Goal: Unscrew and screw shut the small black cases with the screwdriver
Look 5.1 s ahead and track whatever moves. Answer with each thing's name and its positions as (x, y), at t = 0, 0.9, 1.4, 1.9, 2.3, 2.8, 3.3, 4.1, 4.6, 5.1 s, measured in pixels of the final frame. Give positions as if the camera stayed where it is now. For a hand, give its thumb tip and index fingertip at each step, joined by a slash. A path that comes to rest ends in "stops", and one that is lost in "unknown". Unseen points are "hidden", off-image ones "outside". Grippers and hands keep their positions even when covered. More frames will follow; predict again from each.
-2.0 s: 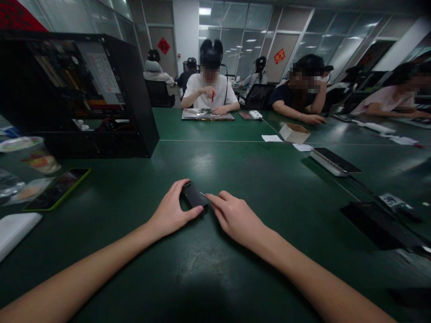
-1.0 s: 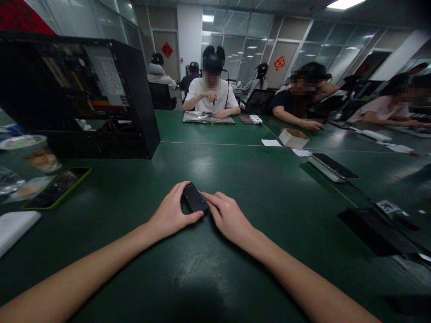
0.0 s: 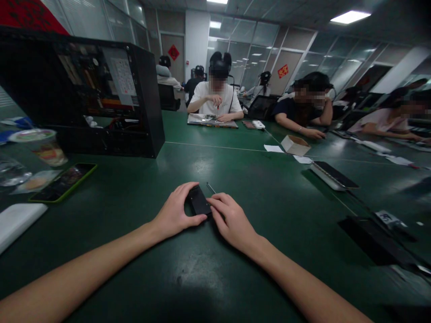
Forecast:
small black case with green circuit board: (199, 205) (200, 211) (202, 210) (202, 225) (264, 170) (321, 191) (313, 193) stops
flat black case lid: (199, 200) (195, 198) (182, 187) (185, 190) (187, 194) (193, 203) (199, 211) (333, 188) (328, 191) (324, 188)
left hand: (203, 216)/(199, 185) (201, 213)/(202, 190) (187, 186)/(181, 186) (190, 195)/(186, 179) (193, 200)/(191, 179) (199, 215)/(202, 184) (206, 232)/(204, 193) (203, 219)/(212, 199) (203, 220)/(213, 203) (202, 222)/(214, 207)
right hand: (213, 208)/(203, 203) (199, 221)/(196, 195) (199, 224)/(194, 205) (191, 241)/(189, 214) (260, 177)/(265, 164) (312, 185)/(319, 182) (209, 204)/(207, 211) (331, 192)/(335, 190) (326, 194)/(329, 190) (326, 192)/(322, 190)

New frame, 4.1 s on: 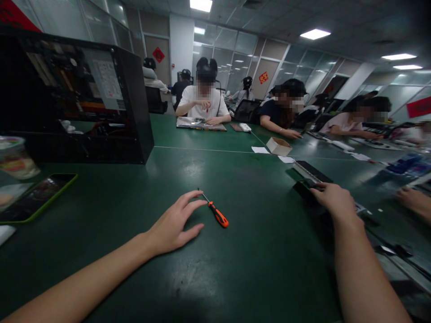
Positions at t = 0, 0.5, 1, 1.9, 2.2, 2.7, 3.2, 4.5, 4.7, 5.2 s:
orange and black screwdriver: (215, 210) (215, 210) (215, 210) (215, 210) (215, 210) (215, 210) (215, 210) (215, 210) (215, 210) (208, 205)
flat black case lid: (314, 186) (310, 188) (307, 186) (300, 183) (299, 185) (298, 185) (298, 185) (309, 192) stops
small black case with green circuit board: (372, 244) (372, 244) (372, 244) (372, 244) (372, 244) (372, 244) (372, 244) (192, 215) (191, 220) (195, 217)
flat black case lid: (374, 240) (374, 240) (374, 240) (374, 240) (374, 240) (374, 240) (374, 240) (192, 208) (190, 215) (196, 212)
left hand: (199, 226)/(208, 205) (199, 227)/(209, 209) (199, 229)/(210, 213) (198, 229)/(210, 211) (198, 230)/(209, 213) (199, 232)/(211, 218) (200, 234)/(212, 220) (193, 208)/(191, 192) (191, 204)/(195, 196) (203, 232)/(199, 196)
right hand: (312, 189)/(316, 187) (308, 191)/(310, 188) (308, 190)/(305, 187) (297, 181)/(296, 182) (295, 181)/(294, 181) (294, 183)/(295, 182) (290, 184)/(301, 175) (199, 221)/(199, 212) (199, 233)/(202, 220) (210, 215)/(207, 213)

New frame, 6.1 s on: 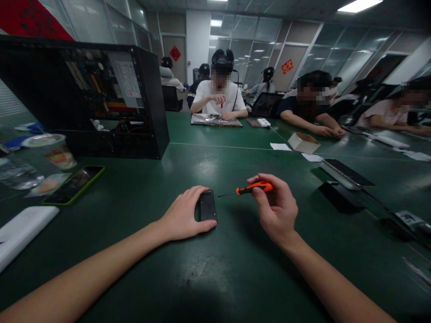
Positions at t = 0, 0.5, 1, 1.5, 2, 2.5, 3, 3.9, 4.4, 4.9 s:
orange and black screwdriver: (248, 189) (251, 213) (233, 181) (224, 182) (222, 183) (215, 183) (226, 192) (229, 193) (237, 186) (236, 186)
small black case with green circuit board: (207, 209) (207, 210) (207, 209) (206, 211) (206, 210) (207, 210) (207, 213) (210, 214) (218, 212) (219, 211)
flat black case lid: (207, 205) (207, 206) (207, 204) (207, 207) (207, 205) (207, 205) (208, 208) (210, 208) (218, 205) (220, 206)
left hand: (214, 224)/(211, 191) (216, 226)/(214, 192) (216, 227)/(213, 191) (214, 223)/(212, 191) (216, 225)/(212, 191) (216, 226)/(212, 191) (210, 227)/(211, 190) (211, 227)/(211, 190) (204, 209)/(211, 192) (205, 209)/(210, 193)
right hand: (254, 190)/(259, 175) (255, 215)/(259, 197) (229, 171)/(226, 165) (212, 174)/(214, 176) (214, 170)/(214, 174) (205, 178)/(206, 178) (222, 191)/(212, 191) (222, 200)/(217, 194) (236, 185)/(227, 186) (235, 187)/(223, 183)

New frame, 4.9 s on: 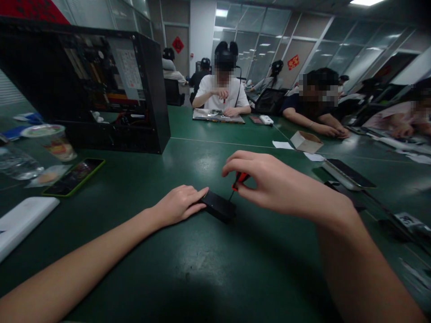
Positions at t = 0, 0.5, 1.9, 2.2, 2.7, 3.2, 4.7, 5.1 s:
orange and black screwdriver: (237, 184) (241, 183) (226, 181) (225, 184) (231, 186) (232, 186) (250, 190) (251, 190)
small black case with green circuit board: (218, 208) (218, 209) (218, 208) (219, 208) (218, 208) (219, 208) (207, 212) (206, 213)
flat black case lid: (219, 203) (219, 203) (219, 203) (219, 203) (219, 203) (220, 203) (207, 207) (206, 207)
left hand: (204, 206)/(210, 190) (204, 205)/(211, 190) (204, 205)/(211, 189) (204, 206)/(211, 190) (204, 206)/(211, 189) (204, 205)/(211, 189) (210, 217)/(214, 201) (209, 217)/(212, 203)
right hand: (236, 185)/(224, 180) (234, 178)/(231, 177) (224, 181)/(224, 173) (221, 179)/(225, 177) (228, 182)/(222, 171) (228, 187)/(221, 173) (250, 193)/(245, 197) (253, 193)/(245, 196)

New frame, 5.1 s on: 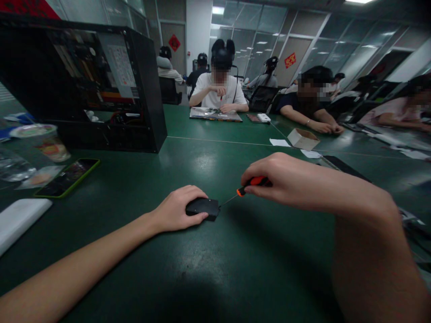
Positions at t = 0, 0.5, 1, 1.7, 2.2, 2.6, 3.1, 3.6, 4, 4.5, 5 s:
orange and black screwdriver: (246, 188) (243, 185) (241, 197) (250, 205) (237, 209) (233, 205) (235, 205) (238, 203) (229, 210) (233, 207) (231, 207)
small black case with green circuit board: (203, 211) (204, 210) (203, 211) (203, 209) (201, 206) (202, 206) (202, 202) (204, 199) stops
flat black case lid: (203, 205) (204, 205) (203, 206) (203, 204) (202, 201) (202, 201) (203, 196) (204, 192) stops
left hand: (206, 215)/(209, 201) (209, 216)/(210, 201) (209, 216)/(209, 201) (209, 213)/(209, 199) (209, 209)/(208, 197) (210, 210)/(208, 195) (207, 205)/(204, 192) (204, 202)/(203, 191) (206, 203)/(206, 190) stops
right hand: (249, 190)/(242, 194) (239, 190)/(236, 188) (237, 195)/(253, 199) (245, 207)/(257, 210) (228, 208)/(238, 218) (224, 207)/(231, 210) (226, 208)/(230, 208) (230, 205)/(234, 207) (223, 212)/(228, 211) stops

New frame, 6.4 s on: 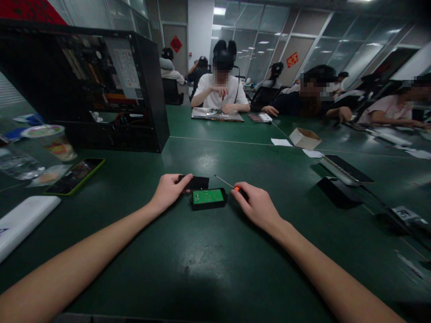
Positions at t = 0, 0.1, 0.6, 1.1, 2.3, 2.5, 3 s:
orange and black screwdriver: (237, 189) (238, 188) (229, 190) (235, 198) stops
small black case with green circuit board: (209, 198) (209, 198) (209, 198) (205, 209) (382, 233) (390, 247) (390, 247)
flat black case lid: (195, 183) (193, 183) (193, 184) (194, 187) (205, 193) (213, 208) (211, 201)
left hand: (193, 175)/(191, 188) (193, 176)/(191, 185) (187, 178)/(189, 178) (191, 181)/(192, 183) (202, 194)/(202, 194) (210, 206)/(207, 207) (208, 199)/(208, 200)
right hand: (233, 191)/(233, 190) (233, 191)/(233, 189) (230, 195)/(226, 188) (203, 223)/(202, 196) (361, 226)/(362, 208) (271, 205)/(265, 194) (215, 200)/(205, 205)

